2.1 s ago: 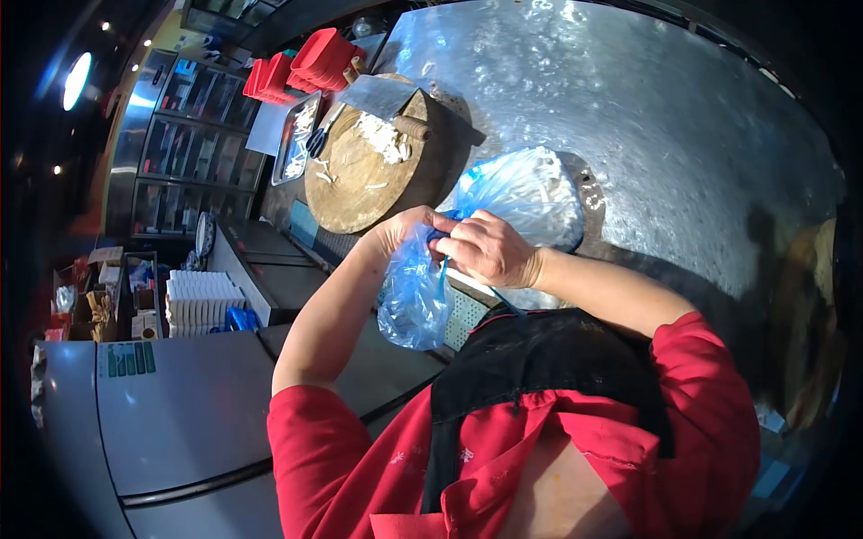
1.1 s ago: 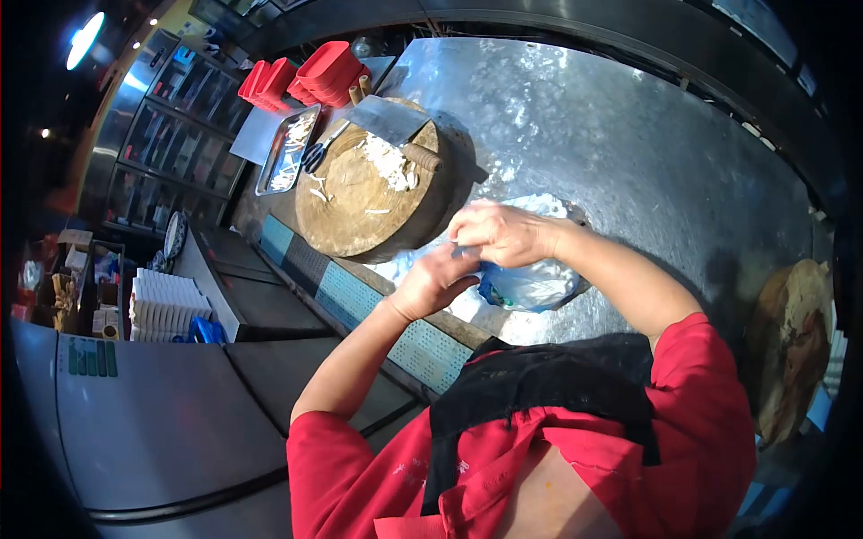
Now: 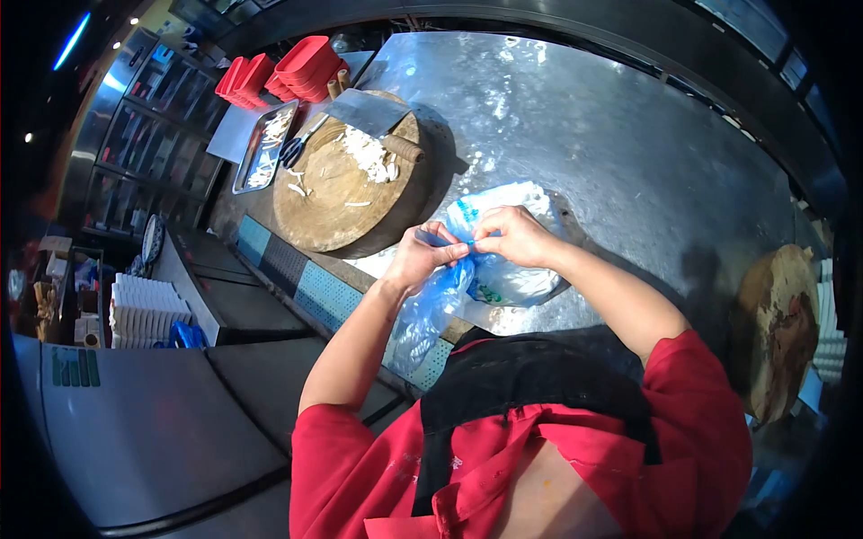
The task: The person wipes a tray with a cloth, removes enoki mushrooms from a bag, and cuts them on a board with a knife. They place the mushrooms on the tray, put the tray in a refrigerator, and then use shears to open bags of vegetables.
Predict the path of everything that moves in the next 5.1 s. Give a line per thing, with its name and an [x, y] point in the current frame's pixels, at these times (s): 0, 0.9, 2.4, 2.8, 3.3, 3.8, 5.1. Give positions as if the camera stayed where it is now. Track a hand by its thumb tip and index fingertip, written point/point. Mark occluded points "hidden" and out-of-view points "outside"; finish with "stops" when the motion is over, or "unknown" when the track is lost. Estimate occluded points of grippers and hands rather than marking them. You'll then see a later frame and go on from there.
blue plastic bag of mushrooms: [496, 256] [497, 255] [411, 184] [195, 187] [176, 230] [179, 183] [160, 150]
left hand: [466, 247]/[456, 247] [470, 252]/[470, 242] [281, 304]/[283, 302] [205, 255]/[215, 240] [182, 249]/[193, 241] [181, 198]/[188, 192] [136, 175]/[133, 181]
right hand: [479, 249]/[482, 243] [490, 251]/[481, 248] [401, 119]/[414, 89] [182, 168]/[183, 154] [164, 225]/[166, 220] [172, 177]/[175, 172] [160, 147]/[160, 147]

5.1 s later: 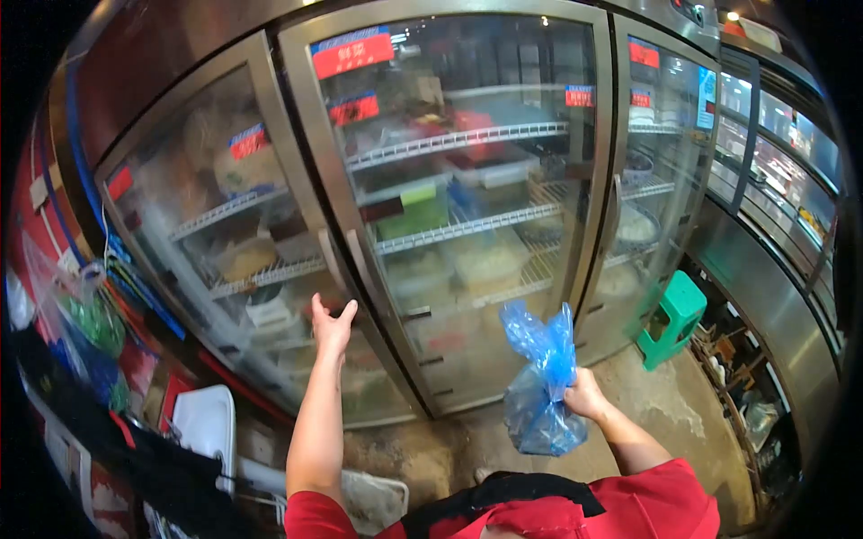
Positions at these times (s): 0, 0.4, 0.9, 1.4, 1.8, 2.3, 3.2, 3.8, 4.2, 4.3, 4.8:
blue plastic bag of mushrooms: [545, 398] [467, 319] [271, 263] [222, 113] [226, 112] [262, 94] [297, 77] [283, 80] [283, 78] [278, 81] [251, 92]
glass refrigerator door: [256, 256] [248, 236] [111, 342] [91, 310] [110, 308] [99, 321] [105, 316] [94, 346] [100, 351] [95, 345] [120, 406]
left hand: [354, 306]/[322, 296] [369, 290]/[349, 293] [240, 481]/[246, 477] [162, 338]/[163, 330] [286, 95]/[278, 87] [207, 307]/[207, 307] [221, 228]/[217, 234] [195, 347]/[196, 345] [198, 454]/[201, 448] [198, 466]/[200, 459] [203, 505]/[207, 501]
right hand: [555, 389]/[551, 383] [479, 317]/[482, 310] [267, 192]/[274, 192] [254, 53]/[261, 52] [242, 64]/[256, 56] [297, 64]/[302, 65] [326, 55]/[332, 54] [314, 63]/[320, 62] [312, 65]/[319, 63] [306, 70]/[313, 67] [254, 114]/[259, 102]

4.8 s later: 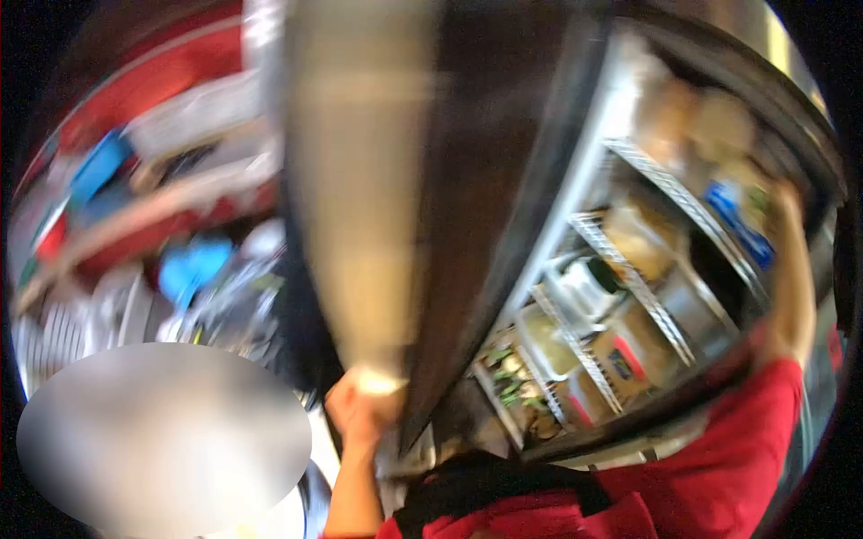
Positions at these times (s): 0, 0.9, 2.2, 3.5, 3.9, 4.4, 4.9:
glass refrigerator door: [431, 216] [562, 473] hidden hidden hidden hidden hidden
clear plastic bag of vegetables: hidden [219, 432] [176, 350] hidden hidden hidden hidden
patterned bowl of lotus root slices: hidden [227, 538] [179, 506] hidden hidden hidden hidden
left hand: [365, 386]/[369, 380] [435, 523]/[429, 510] outside/[214, 536] unknown
right hand: [760, 174]/[767, 169] [431, 506]/[426, 498] [148, 233]/[140, 224] unknown

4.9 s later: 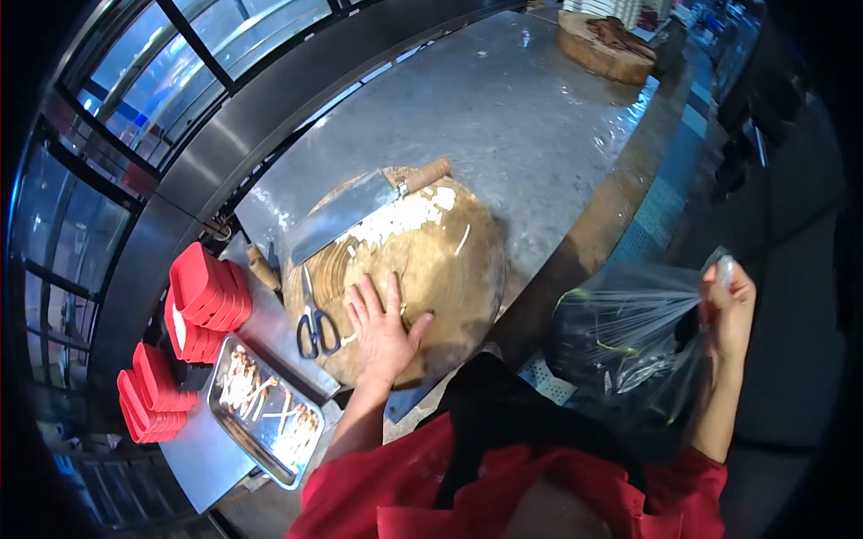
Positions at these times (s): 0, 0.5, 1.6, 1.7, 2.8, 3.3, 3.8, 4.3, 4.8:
clear plastic bag of vegetables: [631, 344] [554, 110] [511, 100] stops
cleaver with wooden handle: [353, 212] [353, 212] [343, 212] [347, 208] [373, 154] [500, 204] [446, 202] [411, 267] [353, 325]
pile of white mushroom trimmings: [405, 216] [405, 216] [405, 216] [405, 216] [405, 216] [413, 202] [414, 201] [402, 252] [359, 265]
left hand: [424, 320]/[393, 276] [414, 223]/[374, 214] [299, 471]/[282, 478] [296, 457]/[268, 448] [222, 355]/[221, 352] [394, 207]/[354, 193] [436, 197]/[402, 179] [414, 258]/[378, 239] [363, 280]/[325, 271]
right hand: [709, 280]/[710, 280] [580, 37]/[577, 34] [416, 182]/[396, 167] [415, 180]/[397, 165] [479, 193]/[469, 191] [546, 238]/[546, 242] [488, 230]/[493, 233] [474, 282]/[482, 286] [431, 337]/[433, 340]

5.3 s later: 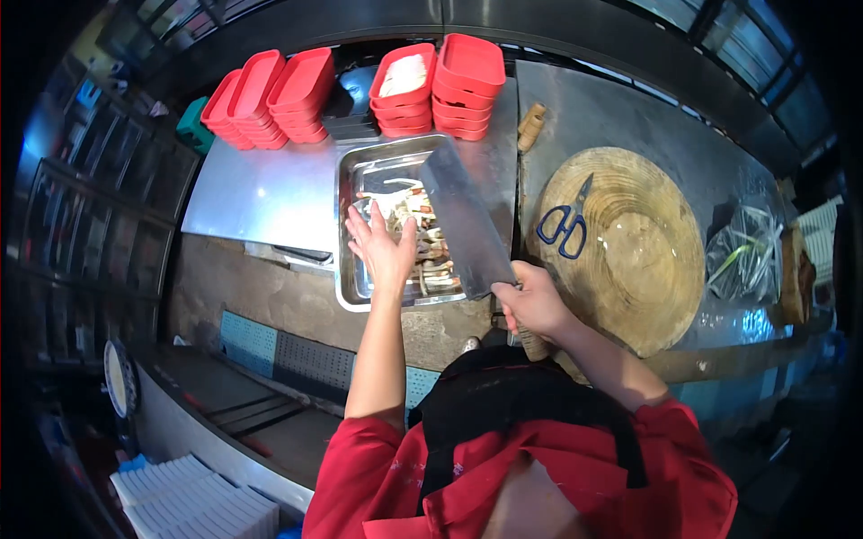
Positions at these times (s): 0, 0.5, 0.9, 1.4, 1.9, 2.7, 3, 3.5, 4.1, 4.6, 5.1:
steel tray: [402, 224] [402, 224] [402, 224] [402, 224] [401, 223] [558, 300] outside hidden hidden hidden outside
cleaver with wooden handle: [468, 229] [664, 227] [721, 285] [683, 294] [650, 207] [715, 310] [715, 310] hidden hidden hidden hidden
pile of white mushroom trimmings: [409, 222] [391, 229] [391, 229] [391, 229] [391, 229] [550, 387] hidden hidden hidden hidden outside
bunch of brown-tipped white sprouts: [429, 245] [429, 245] [429, 245] [429, 245] [429, 245] [606, 341] hidden hidden hidden hidden outside
left hand: [419, 224]/[379, 200] [480, 206]/[465, 190] [631, 282]/[627, 236] [640, 247]/[630, 208] [356, 255]/[334, 255] [519, 480]/[522, 440] unknown
right hand: [496, 288]/[499, 291] [652, 304]/[648, 294] [707, 332]/[705, 334] [650, 349]/[651, 356] [655, 285]/[659, 274] [730, 390]/[734, 379] unknown

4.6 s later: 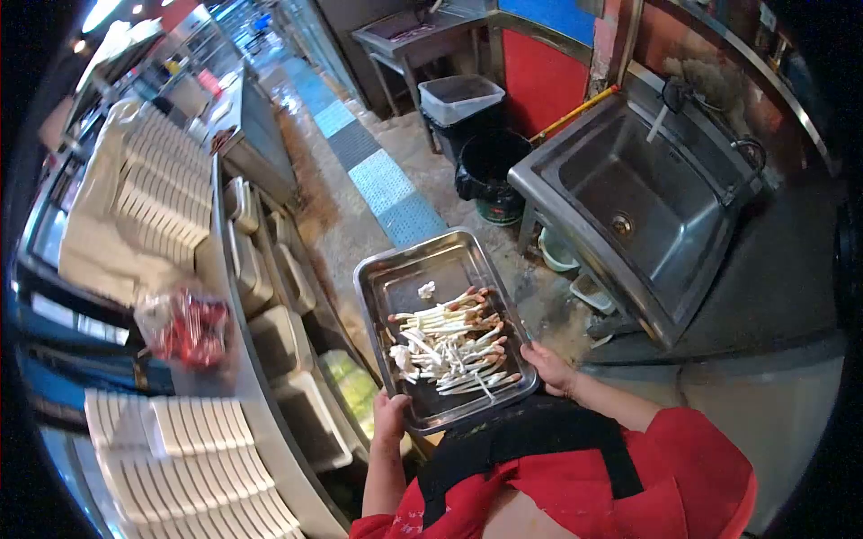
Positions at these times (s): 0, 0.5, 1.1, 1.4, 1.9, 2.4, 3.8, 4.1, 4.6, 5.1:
steel tray: [445, 330] [442, 319] [450, 304] [453, 284] [431, 295] [416, 282] [391, 258] [383, 370] [383, 467] [418, 534]
pile of white mushroom trimmings: [434, 358] [424, 325] [463, 276] [492, 255] [492, 255] hidden hidden hidden hidden hidden
bunch of brown-tipped white sprouts: [454, 344] [444, 328] [464, 287] [494, 260] [494, 260] hidden hidden hidden hidden hidden
brown cloth: [245, 301] [245, 301] [245, 301] [245, 301] [245, 301] [245, 301] [245, 301] [245, 301] [245, 301] outside
left hand: [407, 395]/[408, 385] [391, 345]/[394, 342] [434, 270]/[436, 272] [431, 258]/[430, 262] [403, 274]/[409, 275] [358, 281]/[372, 275] [318, 255]/[340, 243] [316, 354]/[342, 353] [344, 444]/[367, 453] [417, 528]/[426, 532]
right hand: [520, 345]/[509, 341] [481, 356]/[474, 352] [471, 334]/[465, 329] [466, 326]/[466, 320] [443, 333]/[449, 326] [386, 300]/[402, 285] [409, 283]/[434, 291] [398, 388]/[417, 409] [363, 459]/[366, 459] [333, 536]/outside

